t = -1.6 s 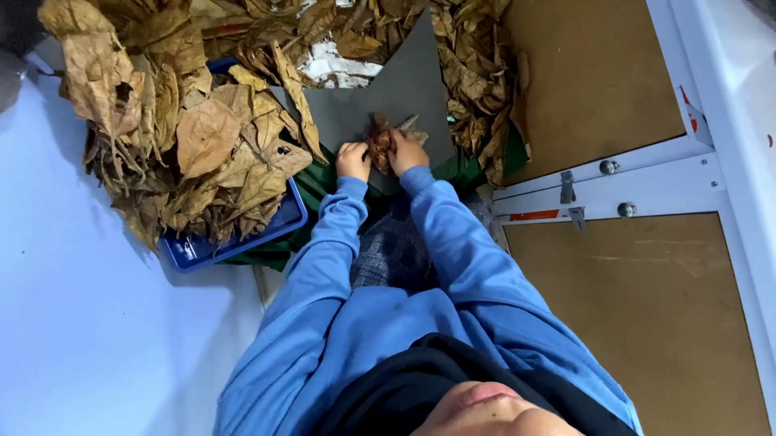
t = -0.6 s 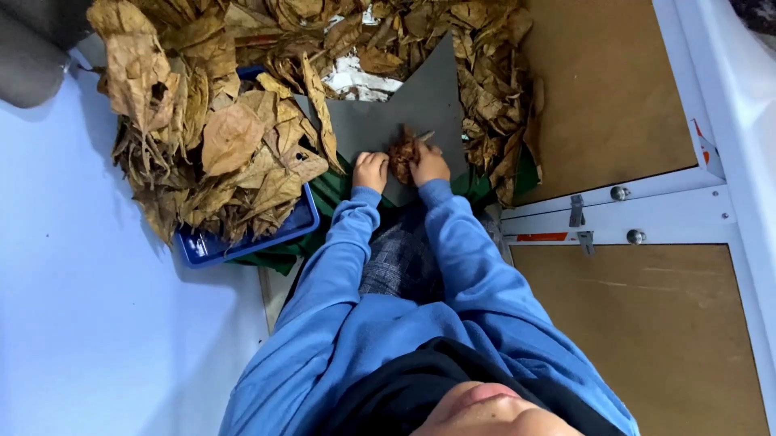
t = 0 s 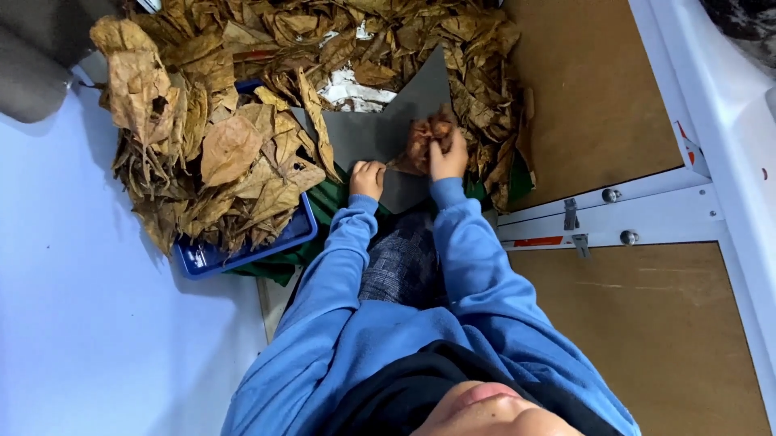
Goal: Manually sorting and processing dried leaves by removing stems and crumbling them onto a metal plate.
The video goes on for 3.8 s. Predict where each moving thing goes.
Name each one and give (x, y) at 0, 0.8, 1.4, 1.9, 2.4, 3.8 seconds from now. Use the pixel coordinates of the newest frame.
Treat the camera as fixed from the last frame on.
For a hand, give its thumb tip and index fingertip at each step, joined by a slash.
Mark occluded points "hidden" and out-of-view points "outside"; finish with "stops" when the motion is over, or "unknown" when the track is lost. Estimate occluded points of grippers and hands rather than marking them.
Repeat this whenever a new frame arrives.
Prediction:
crumpled reddish-brown wad: (427, 140) (430, 152) (405, 161) (455, 152) (408, 155) (424, 161)
tan dried leaf: (404, 161) (407, 158) (420, 146) (415, 155) hidden (403, 158)
right hand: (433, 142)/(450, 125) (437, 155)/(452, 142) (409, 166)/(422, 152) (460, 148)/(474, 142) (415, 158)/(424, 146) (429, 168)/(441, 157)

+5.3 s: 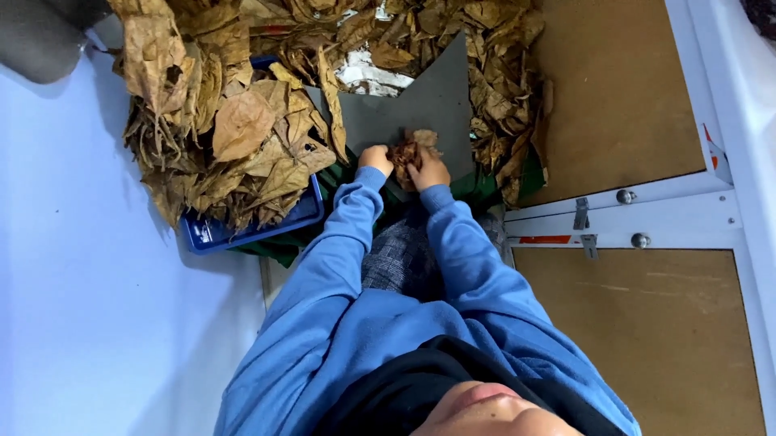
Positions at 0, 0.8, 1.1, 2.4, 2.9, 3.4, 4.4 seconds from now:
crumpled reddish-brown wad: (405, 161) (434, 150) (433, 149) (434, 161) (433, 161) (439, 153) (410, 144)
tan dried leaf: (423, 142) (271, 74) (212, 90) hidden hidden hidden hidden
left hand: (388, 158)/(388, 153) (268, 120)/(273, 122) (208, 115)/(199, 118) unknown
right hand: (409, 164)/(420, 148) (437, 154)/(459, 145) (436, 154)/(459, 143) (436, 167)/(457, 156) (438, 166)/(461, 155) (444, 157)/(466, 149) (416, 148)/(429, 134)

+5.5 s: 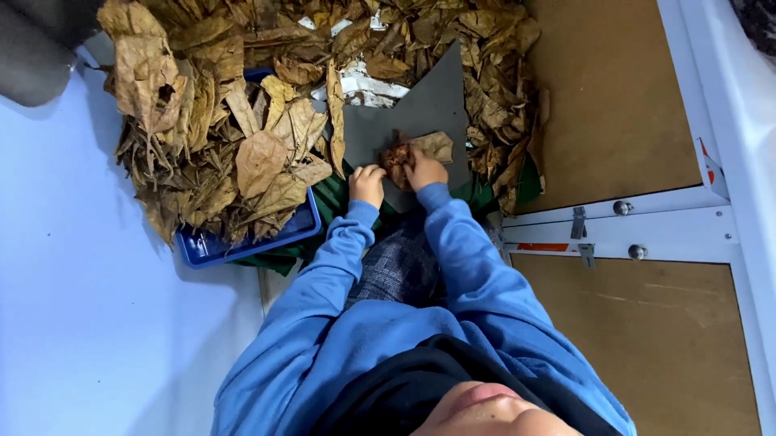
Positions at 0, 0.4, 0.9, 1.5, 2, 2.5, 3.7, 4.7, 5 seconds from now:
crumpled reddish-brown wad: (396, 162) (434, 139) (414, 154) (389, 162) (436, 156) (395, 166) (395, 173) (398, 169) (436, 162)
long grayish-tan dried leaf: (429, 148) (406, 158) (392, 166) (429, 147) (410, 157) (428, 150) (431, 157) (433, 154) (408, 161)
right hand: (406, 165)/(415, 149) (440, 140)/(457, 126) (423, 156)/(434, 143) (396, 161)/(406, 145) (443, 160)/(458, 147) (401, 167)/(412, 153) (403, 172)/(414, 158) (403, 169)/(414, 158) (444, 163)/(455, 158)

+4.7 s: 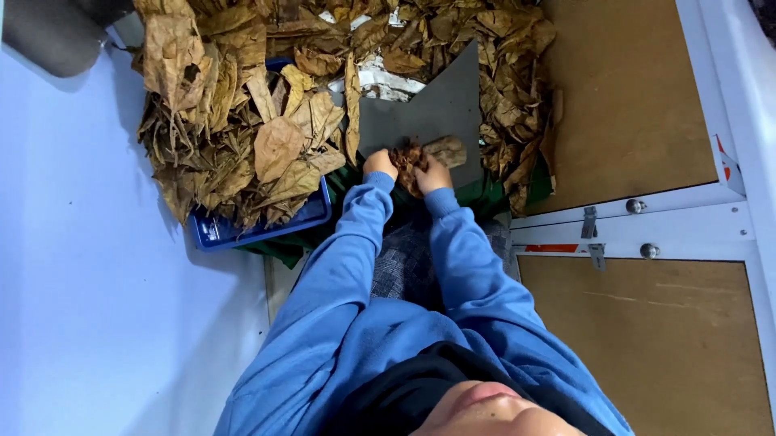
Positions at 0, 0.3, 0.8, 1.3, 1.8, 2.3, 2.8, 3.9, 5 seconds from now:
crumpled reddish-brown wad: (409, 165) (447, 159) (412, 160) (443, 159) (415, 160) (452, 160) (427, 163) (428, 162) (428, 174)
long grayish-tan dried leaf: (444, 151) (419, 157) (449, 151) (415, 159) (451, 149) (421, 159) (268, 65) (256, 103) (256, 103)
left hand: (391, 163)/(386, 156) (397, 160)/(394, 160) (392, 162)/(388, 156) (397, 160)/(393, 160) (394, 162)/(389, 159) (397, 161)/(394, 161) (279, 117)/(279, 119) (269, 147)/(253, 146) (362, 26)/(363, 21)
right hand: (414, 164)/(426, 154) (455, 160)/(466, 156) (420, 159)/(432, 147) (451, 163)/(466, 153) (424, 159)/(436, 144) (458, 165)/(474, 156) (435, 164)/(451, 154) (435, 164)/(453, 153) (436, 178)/(451, 163)

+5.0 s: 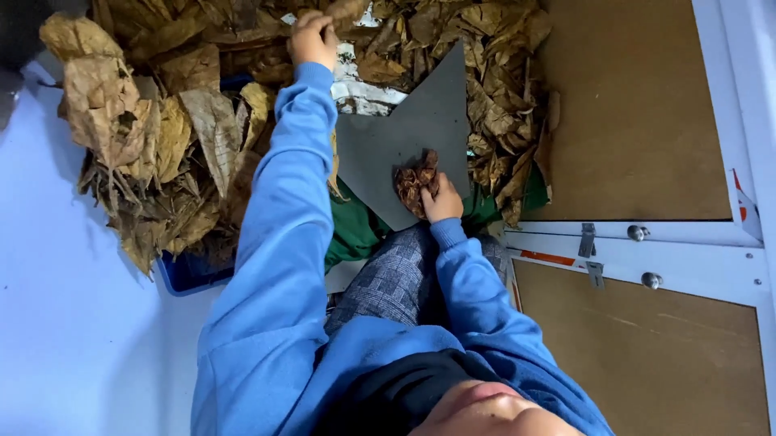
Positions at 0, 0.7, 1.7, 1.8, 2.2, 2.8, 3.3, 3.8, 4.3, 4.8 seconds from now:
crumpled reddish-brown wad: (415, 185) (465, 166) (404, 178) (397, 186) (431, 174) (409, 181) (464, 158) (416, 169) (407, 167) (381, 178)
small brown dried leaf: (346, 12) (403, 142) (424, 167) (426, 169) (406, 183) (393, 179) (392, 145) (384, 165) (381, 170) (407, 151)
left hand: (330, 28)/(331, 22) (390, 152)/(384, 147) (387, 186)/(384, 181) (383, 184)/(380, 178) (393, 184)/(390, 181) (390, 185)/(387, 176) (378, 149)/(377, 143) (387, 183)/(386, 176) (384, 189)/(390, 185) (376, 189)/(375, 190)
right hand: (424, 189)/(439, 172) (468, 165)/(486, 153) (412, 180)/(427, 160) (405, 188)/(415, 170) (442, 180)/(455, 162) (419, 186)/(429, 168) (476, 151)/(492, 140) (428, 170)/(440, 153) (419, 176)/(428, 153) (392, 175)/(397, 156)

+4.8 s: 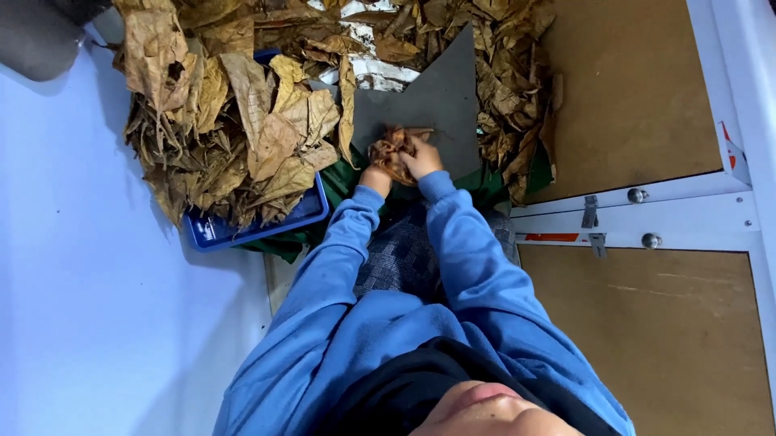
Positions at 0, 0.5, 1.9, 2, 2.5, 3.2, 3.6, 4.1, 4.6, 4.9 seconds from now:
crumpled reddish-brown wad: (393, 154) (418, 144) (418, 151) (431, 149) (414, 165) (412, 166) (411, 165) (414, 164) (416, 187) hidden
small brown dried leaf: (417, 134) (391, 149) (393, 148) (401, 146) (375, 94) (241, 52) (241, 48) (249, 47) stops
left hand: (386, 170)/(385, 172) (395, 167)/(400, 163) (394, 167)/(399, 164) (396, 165)/(401, 162) (357, 96)/(362, 89) (251, 73)/(247, 70) (238, 69)/(233, 70) (312, 74)/(310, 66) (464, 124)/(467, 117) (475, 124)/(490, 112)
right hand: (403, 150)/(409, 134) (428, 140)/(444, 127) (428, 154)/(440, 137) (441, 153)/(457, 137) (425, 167)/(439, 153) (423, 168)/(438, 153) (422, 169)/(437, 154) (425, 168)/(442, 153) (423, 170)/(437, 160) (425, 173)/(437, 161)

